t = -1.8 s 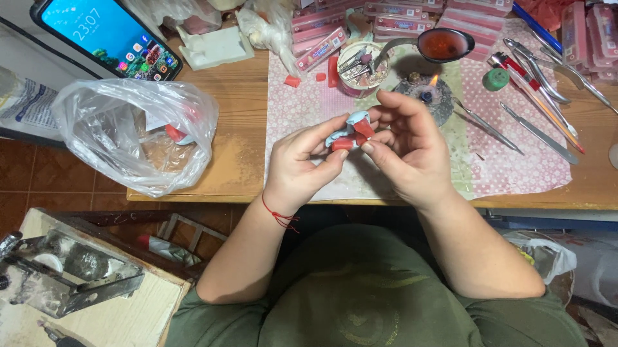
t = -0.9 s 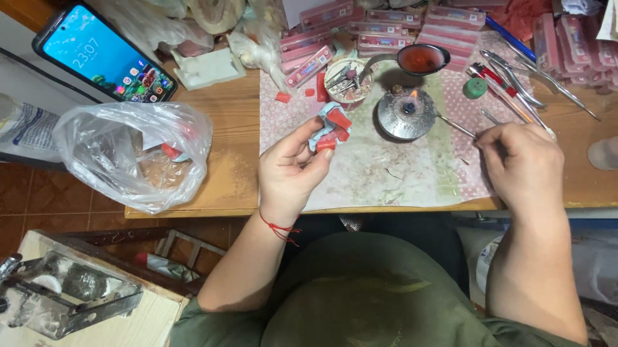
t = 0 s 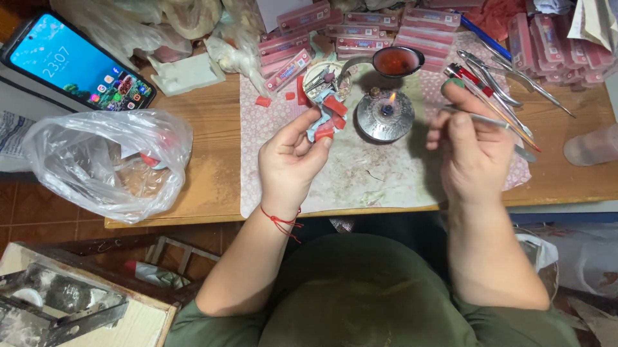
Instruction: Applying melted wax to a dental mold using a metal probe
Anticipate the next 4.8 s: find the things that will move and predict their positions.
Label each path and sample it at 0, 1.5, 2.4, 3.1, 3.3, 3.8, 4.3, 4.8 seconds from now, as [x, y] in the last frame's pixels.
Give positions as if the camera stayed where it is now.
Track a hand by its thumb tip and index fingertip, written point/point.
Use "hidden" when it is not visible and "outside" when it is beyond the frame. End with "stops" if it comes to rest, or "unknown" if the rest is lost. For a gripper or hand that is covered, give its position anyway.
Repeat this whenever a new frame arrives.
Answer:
double-ended metal wax probe: [483, 119] [442, 121] [447, 122] [470, 94] [418, 127] [393, 141] [394, 150] [392, 149]
right hand: [457, 114]/[450, 89] [452, 116]/[435, 114] [450, 121]/[439, 115] [483, 86]/[462, 86] [435, 122]/[420, 122] [398, 142]/[391, 136] [395, 153]/[389, 147] [393, 150]/[386, 145]

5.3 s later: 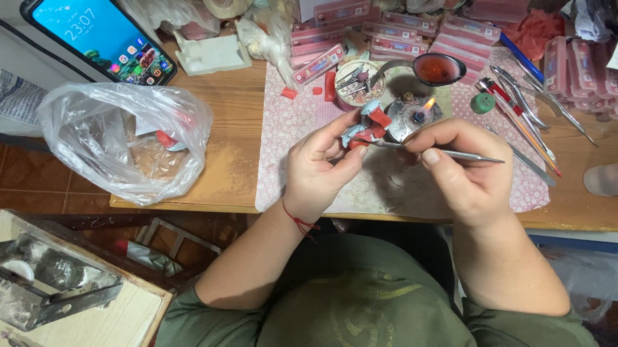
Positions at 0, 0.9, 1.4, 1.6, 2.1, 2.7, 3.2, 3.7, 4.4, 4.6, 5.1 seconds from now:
light blue dental mold with red wax: [366, 124] [365, 124] [355, 119] [354, 119] [356, 121] [371, 130] [387, 138] [382, 154] [390, 113] [385, 120] [385, 123]
double-ended metal wax probe: [436, 151] [505, 123] [469, 134] [470, 136] [473, 136] [428, 137] [440, 144] [446, 155] [479, 138] [475, 136] [473, 136]
left hand: [359, 148]/[355, 111] [359, 149]/[353, 112] [353, 147]/[341, 116] [352, 148]/[340, 115] [355, 147]/[343, 113] [367, 157]/[356, 116] [374, 171]/[369, 115] [378, 190]/[386, 118] [390, 153]/[402, 81] [382, 151]/[395, 93] [372, 143]/[399, 97]
right hand: [427, 151]/[414, 147] [520, 118]/[496, 114] [470, 127]/[464, 124] [471, 128]/[466, 125] [474, 129]/[469, 126] [380, 158]/[407, 147] [395, 161]/[420, 150] [406, 171]/[425, 151] [479, 134]/[463, 121] [475, 134]/[465, 124] [481, 133]/[464, 125]

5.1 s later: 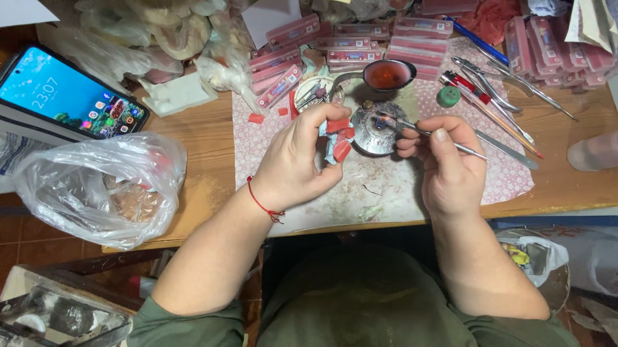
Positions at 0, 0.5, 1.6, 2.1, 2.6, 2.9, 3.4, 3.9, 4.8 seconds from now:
double-ended metal wax probe: [431, 135] [433, 137] [433, 137] [434, 138] [412, 163] [408, 163] [400, 170] [403, 171] [404, 167]
left hand: [331, 159]/[342, 113] [328, 156]/[340, 107] [326, 156]/[342, 107] [326, 156]/[342, 108] [329, 159]/[348, 115] [332, 160]/[352, 116] stops
right hand: [437, 132]/[422, 125] [439, 135]/[424, 128] [436, 135]/[422, 129] [437, 136]/[425, 129] [415, 169]/[399, 160] [408, 170]/[391, 159] [397, 177]/[382, 165] [398, 175]/[384, 166] [396, 171]/[383, 163]

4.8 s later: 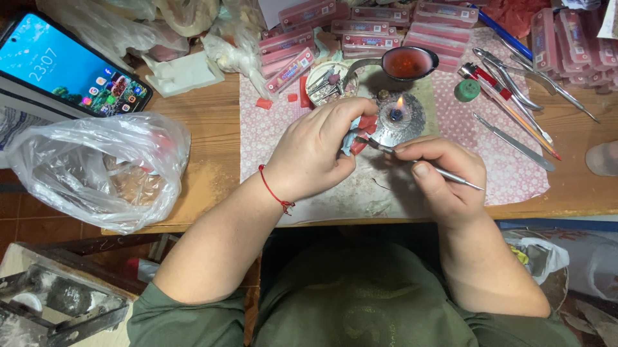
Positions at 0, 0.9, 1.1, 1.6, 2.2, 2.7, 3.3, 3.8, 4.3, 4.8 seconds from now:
double-ended metal wax probe: [421, 163] [422, 164] [425, 164] [422, 169] [421, 170] [416, 172] [416, 172] [420, 167] [424, 168] [416, 181]
right hand: [413, 167]/[398, 157] [415, 167]/[402, 157] [423, 167]/[409, 157] [417, 174]/[402, 162] [416, 176]/[404, 165] [413, 177]/[398, 166] [408, 174]/[397, 166] [416, 172]/[404, 159] [422, 173]/[408, 162] [409, 184]/[396, 174]

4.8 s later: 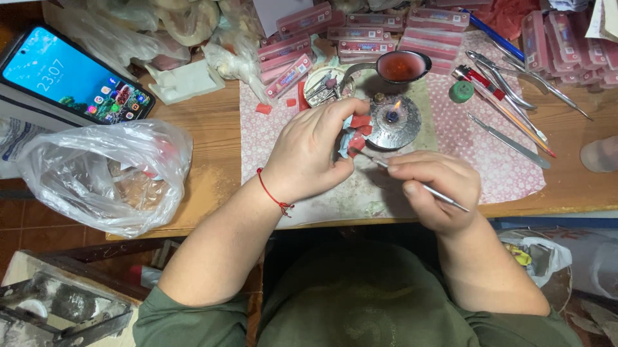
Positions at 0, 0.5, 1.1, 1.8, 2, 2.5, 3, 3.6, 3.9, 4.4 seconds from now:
light blue dental mold with red wax: [353, 135] [354, 134] [350, 127] [345, 123] [351, 137] [361, 166] [367, 163] [367, 149] [365, 147] [344, 132]
double-ended metal wax probe: [411, 179] [409, 181] [475, 105] [478, 123] [446, 125] [409, 150] [439, 152] [423, 153] [410, 154] [444, 133]
left hand: [342, 157]/[365, 106] [341, 158]/[365, 103] [339, 154]/[359, 98] [345, 155]/[347, 69] [354, 168]/[371, 100] [359, 185]/[373, 161] [361, 189]/[382, 122] [364, 181]/[372, 104] [370, 185]/[371, 112] [361, 146]/[365, 99]
right hand: [405, 183]/[393, 173] [399, 186]/[388, 174] [470, 104]/[466, 94] [477, 131]/[458, 117] [421, 159]/[435, 139] [392, 172]/[398, 157] [383, 181]/[417, 169] [381, 175]/[408, 167] [374, 175]/[396, 165] [443, 127]/[427, 112]

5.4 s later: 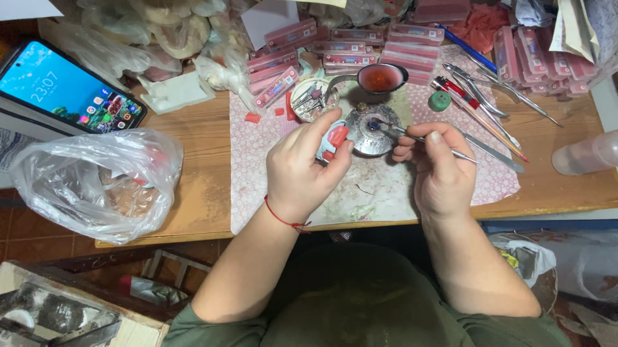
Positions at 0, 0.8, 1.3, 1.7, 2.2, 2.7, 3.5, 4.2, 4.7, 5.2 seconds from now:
double-ended metal wax probe: [426, 141] [426, 139] [426, 138] [427, 138] [427, 139] [426, 138] [404, 166] [399, 172] [402, 171] [411, 157]
left hand: [348, 142]/[340, 113] [349, 144]/[340, 119] [348, 144]/[339, 120] [349, 143]/[340, 120] [349, 144]/[340, 120] [348, 144]/[341, 120] [347, 148]/[342, 124] [342, 150]/[341, 124] [345, 148]/[342, 125] [353, 148]/[346, 126]
right hand: [431, 135]/[412, 130] [431, 136]/[416, 128] [432, 135]/[418, 129] [434, 135]/[418, 128] [434, 135]/[419, 128] [433, 135]/[418, 128] [406, 170]/[386, 158] [397, 178]/[381, 166] [399, 175]/[382, 163] [413, 160]/[391, 151]

